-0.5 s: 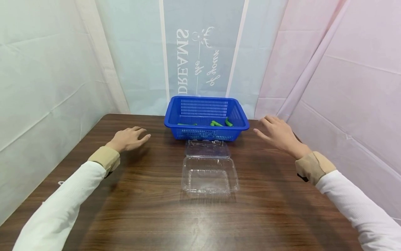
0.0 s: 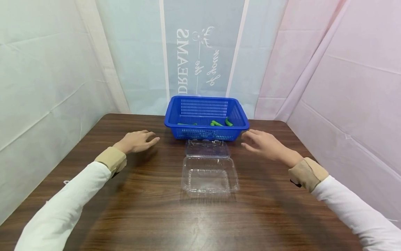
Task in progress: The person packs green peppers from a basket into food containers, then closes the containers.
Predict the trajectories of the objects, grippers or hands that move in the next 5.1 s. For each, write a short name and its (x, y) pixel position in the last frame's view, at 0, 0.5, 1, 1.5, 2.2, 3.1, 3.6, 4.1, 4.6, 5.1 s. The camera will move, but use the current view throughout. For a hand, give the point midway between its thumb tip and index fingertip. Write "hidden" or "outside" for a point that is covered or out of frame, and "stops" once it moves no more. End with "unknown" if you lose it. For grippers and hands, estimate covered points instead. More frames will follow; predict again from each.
clear plastic clamshell container: (209, 168) (209, 168) (209, 168) (209, 167) (207, 165) (205, 165) (207, 165) (204, 159) (205, 151) (199, 149)
left hand: (157, 137) (168, 139) (182, 146) (188, 152) (190, 153) (190, 151) (191, 153) (190, 145) (186, 141) (179, 142)
right hand: (246, 143) (239, 155) (238, 160) (235, 160) (229, 164) (222, 173) (221, 176) (221, 169) (220, 157) (215, 151)

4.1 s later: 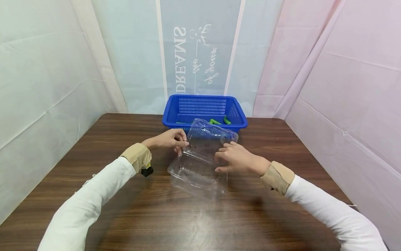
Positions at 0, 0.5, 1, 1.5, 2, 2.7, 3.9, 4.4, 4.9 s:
clear plastic clamshell container: (203, 158) (203, 150) (198, 148) (195, 147) (195, 148) (192, 147) stops
left hand: (188, 144) (185, 140) (178, 141) (181, 144) (181, 148) (178, 149) stops
right hand: (220, 168) (219, 155) (213, 150) (208, 147) (207, 146) (219, 119) (223, 127) stops

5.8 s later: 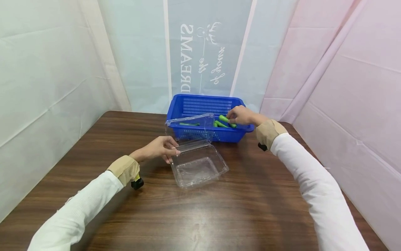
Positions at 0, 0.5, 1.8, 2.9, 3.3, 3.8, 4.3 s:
green pepper: (227, 121) (228, 118) (204, 147) (194, 162) stops
right hand: (231, 120) (232, 118) (207, 153) (199, 164) (200, 164) (202, 162) unknown

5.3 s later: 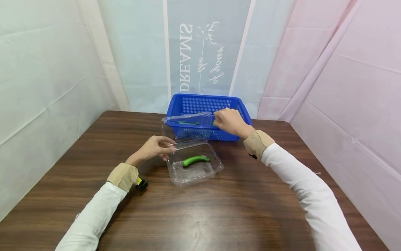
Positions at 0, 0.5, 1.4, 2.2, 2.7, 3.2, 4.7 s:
green pepper: (215, 124) (215, 124) hidden hidden hidden hidden (219, 109)
right hand: (222, 120) (214, 118) (215, 123) stops

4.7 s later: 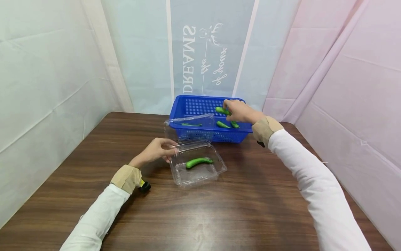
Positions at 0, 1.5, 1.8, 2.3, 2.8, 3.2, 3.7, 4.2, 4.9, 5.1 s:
green pepper: (222, 111) (201, 150) (197, 161) (197, 168) (196, 166) stops
right hand: (229, 114) (206, 152) (202, 161) (202, 168) (202, 166) (200, 164) (199, 163) (202, 158) (222, 138) (226, 132)

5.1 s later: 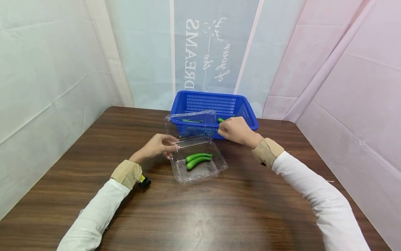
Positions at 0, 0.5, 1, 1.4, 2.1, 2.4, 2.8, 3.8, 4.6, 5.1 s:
green pepper: hidden hidden hidden hidden hidden (218, 123) (219, 121) (229, 111) (228, 116) (222, 128)
right hand: (227, 130) (228, 116) (225, 124) (227, 127) (227, 126) (227, 125) (227, 123) (234, 114) (233, 123) (222, 133)

